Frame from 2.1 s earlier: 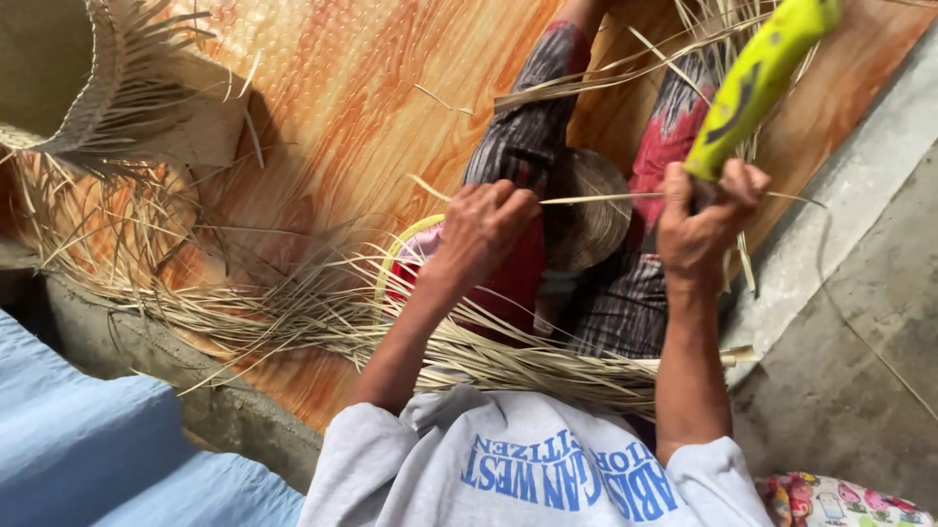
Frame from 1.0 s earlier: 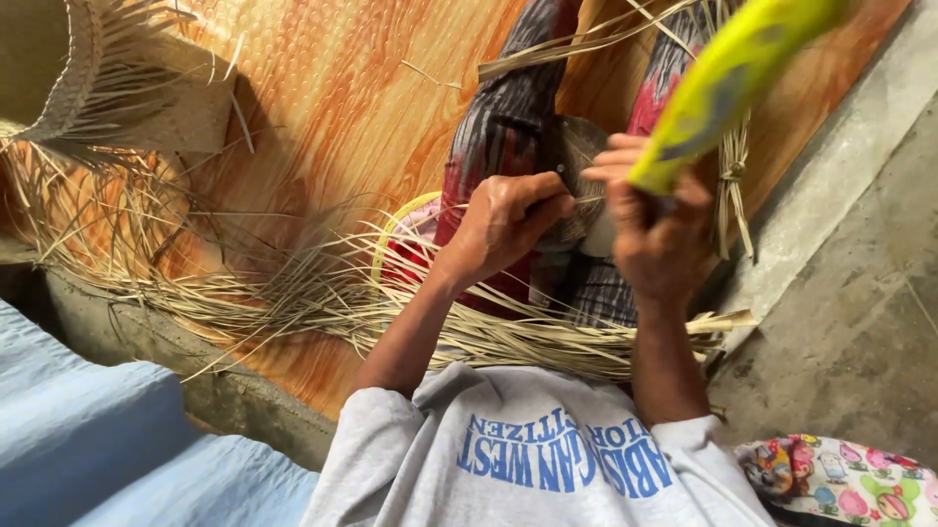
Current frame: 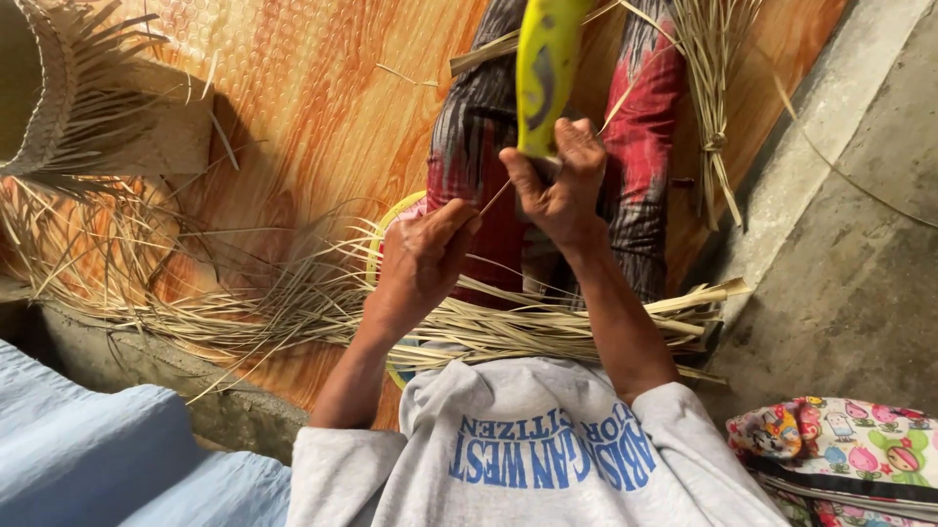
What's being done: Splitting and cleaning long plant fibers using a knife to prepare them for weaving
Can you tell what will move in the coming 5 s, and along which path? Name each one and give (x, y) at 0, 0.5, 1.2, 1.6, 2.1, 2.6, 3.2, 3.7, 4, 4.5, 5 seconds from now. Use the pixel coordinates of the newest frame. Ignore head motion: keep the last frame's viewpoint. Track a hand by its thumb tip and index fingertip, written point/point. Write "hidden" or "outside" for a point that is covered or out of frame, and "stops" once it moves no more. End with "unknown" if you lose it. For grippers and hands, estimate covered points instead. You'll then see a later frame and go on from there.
knife with yellow-green handle: (538, 139) (668, 63) (794, 79) (631, 140) (517, 146) (478, 142) (609, 80) (696, 77) (661, 84) (580, 116) (565, 123)
long pale fiber strip: (604, 124) (511, 170) (405, 108) (548, 159) (489, 182) (564, 159) (484, 179) (435, 160) (457, 109) (558, 138) (544, 170)
left hand: (476, 221)/(475, 232) (350, 272)/(349, 288) (319, 159)/(314, 173) (488, 156)/(493, 155) (474, 213)/(469, 205) (435, 195)/(441, 196) (355, 242)/(349, 234) (165, 195)/(170, 219) (273, 109)/(258, 74) (553, 160)/(552, 153) (531, 189)/(526, 190)
right hand: (503, 149)/(525, 158) (634, 65)/(639, 74) (771, 93)/(776, 104) (602, 152)/(567, 184) (492, 171)/(493, 176) (456, 170)/(461, 156) (590, 82)/(605, 79) (671, 79)/(695, 89) (635, 89)/(657, 122) (566, 126)/(575, 120) (548, 131)/(577, 137)

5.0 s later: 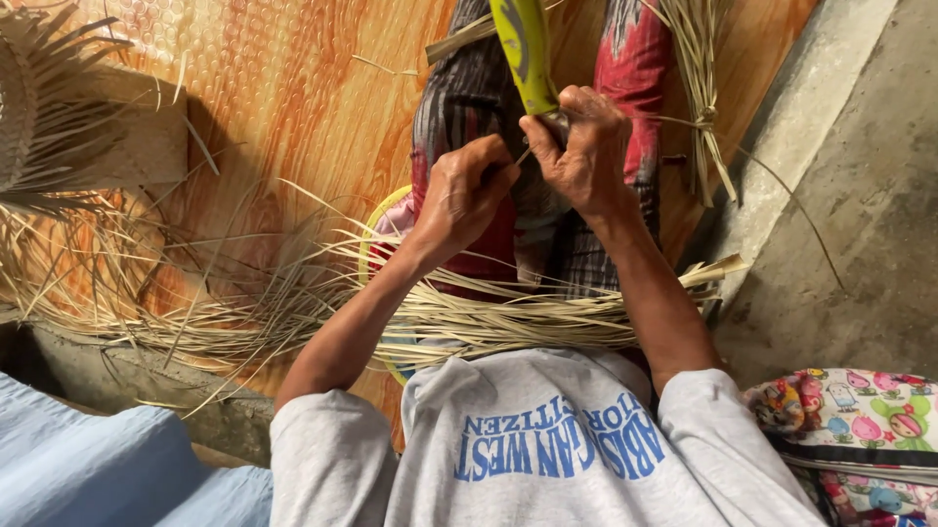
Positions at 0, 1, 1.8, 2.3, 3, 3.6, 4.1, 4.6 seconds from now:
knife with yellow-green handle: (542, 105) (722, 47) (505, 158) (529, 121) (745, 33) (787, 70) (614, 171) (573, 151)
long pale fiber strip: (523, 155) (456, 188) (607, 116) (501, 196) (539, 234) (354, 239) (558, 184) (543, 216)
left hand: (511, 177)/(505, 178) (384, 253)/(373, 260) (497, 206)/(487, 214) (481, 245)/(482, 253) (343, 432)/(337, 438) (334, 280)/(312, 309) (546, 208)/(547, 213) (546, 230)/(536, 250)
right hand: (525, 115)/(555, 119) (696, 44)/(708, 46) (477, 179)/(508, 184) (508, 127)/(522, 140) (725, 27)/(776, 26) (766, 76)/(749, 77) (563, 177)/(537, 165) (532, 172)/(541, 181)

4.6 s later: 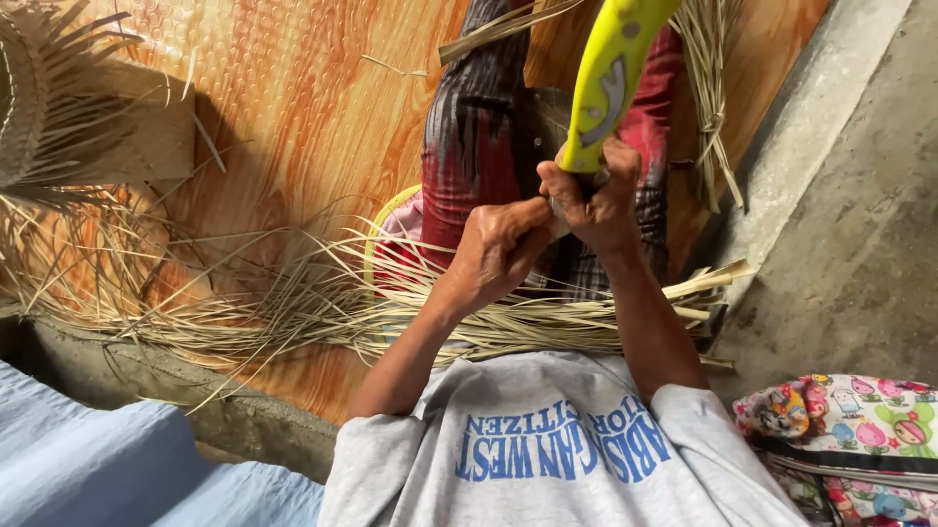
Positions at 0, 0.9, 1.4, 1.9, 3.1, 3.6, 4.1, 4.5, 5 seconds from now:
knife with yellow-green handle: (586, 146) (712, 54) (591, 142) (565, 159) (565, 159) (565, 159) (565, 159) (573, 156) (584, 148)
long pale fiber strip: (554, 212) (394, 176) (250, 143) (653, 119) (607, 142) (512, 139) (484, 130) (467, 124) (508, 130)
right hand: (543, 166)/(552, 176) (681, 58)/(694, 77) (587, 166)/(617, 160) (574, 198)/(596, 126) (561, 175)/(550, 160) unknown

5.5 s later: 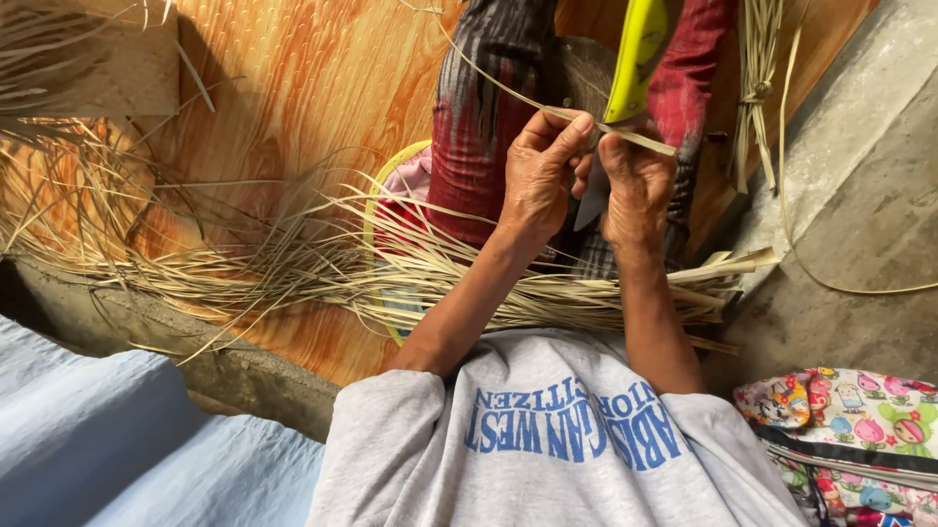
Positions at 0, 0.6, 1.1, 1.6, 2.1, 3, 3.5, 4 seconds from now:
knife with yellow-green handle: (623, 117) (628, 99) (648, 135) (747, 146) (609, 127) stops
long pale fiber strip: (579, 120) (559, 106) (540, 122) (363, 58) (491, 111) (556, 164) (527, 184) (522, 248)
left hand: (583, 119)/(580, 120) (525, 95)/(526, 100) (479, 84)/(472, 93) (306, 57)/(322, 61) (381, 65)/(394, 73) (477, 87)/(468, 100) unknown
right hand: (608, 148)/(606, 155) (601, 138)/(611, 145) (608, 161)/(603, 159) (717, 177)/(723, 162) (618, 162)/(632, 131) (664, 211)/(603, 215) (814, 263)/(767, 256) (826, 263)/(806, 267)

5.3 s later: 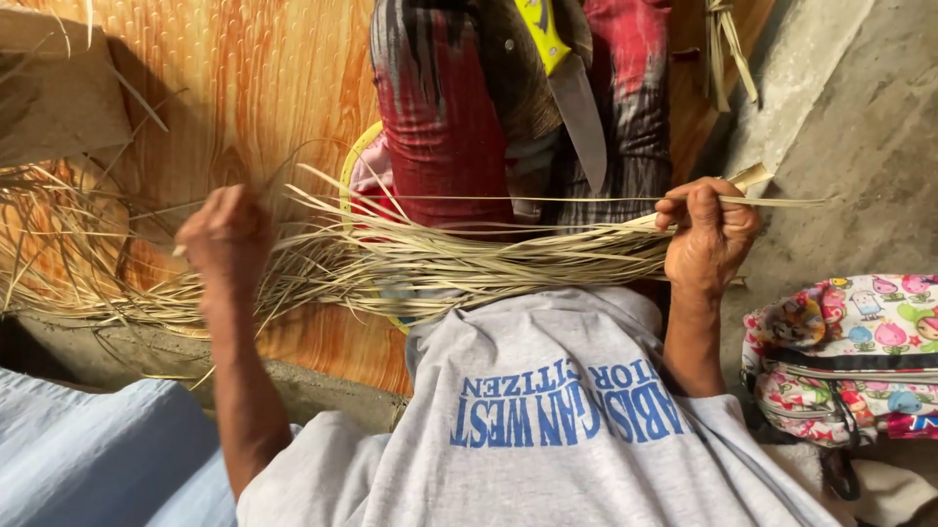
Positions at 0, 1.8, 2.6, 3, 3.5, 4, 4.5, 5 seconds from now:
knife with yellow-green handle: (560, 64) (560, 64) (561, 89) (713, 130) (701, 102) (719, 73) (586, 67) (544, 74)
small bunch of fiber strips: hidden hidden outside outside (557, 11) (548, 24) (549, 87) (552, 88)
right hand: (708, 187)/(684, 197) (565, 130)/(584, 66) (587, 116)/(590, 110) (658, 126)/(651, 118) (644, 102)/(600, 121) (670, 78)/(614, 104) (562, 80)/(563, 92) (530, 82)/(543, 101)

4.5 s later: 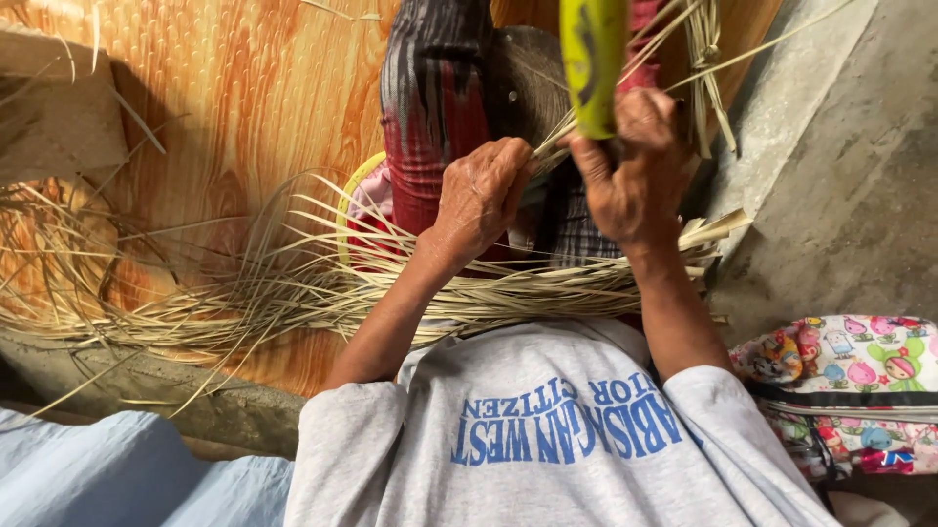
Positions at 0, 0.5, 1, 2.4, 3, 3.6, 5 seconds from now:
knife with yellow-green handle: (595, 117) (558, 120) (582, 130) (859, 128) (571, 139) (566, 111) (656, 52)
small bunch of fiber strips: (564, 135) (566, 135) (577, 140) (544, 102) (542, 138) (536, 154) (523, 114)
left hand: (526, 166)/(526, 161) (542, 173)/(545, 154) (560, 168)/(571, 156) (465, 170)/(462, 171) (478, 168)/(472, 173) (493, 184)/(492, 174) (469, 194)/(449, 219)
right hand: (580, 132)/(576, 139) (548, 129)/(558, 147) (564, 129)/(578, 145) (914, 110)/(884, 80) (538, 156)/(537, 141) (536, 125)/(539, 122) (618, 27)/(664, 22)

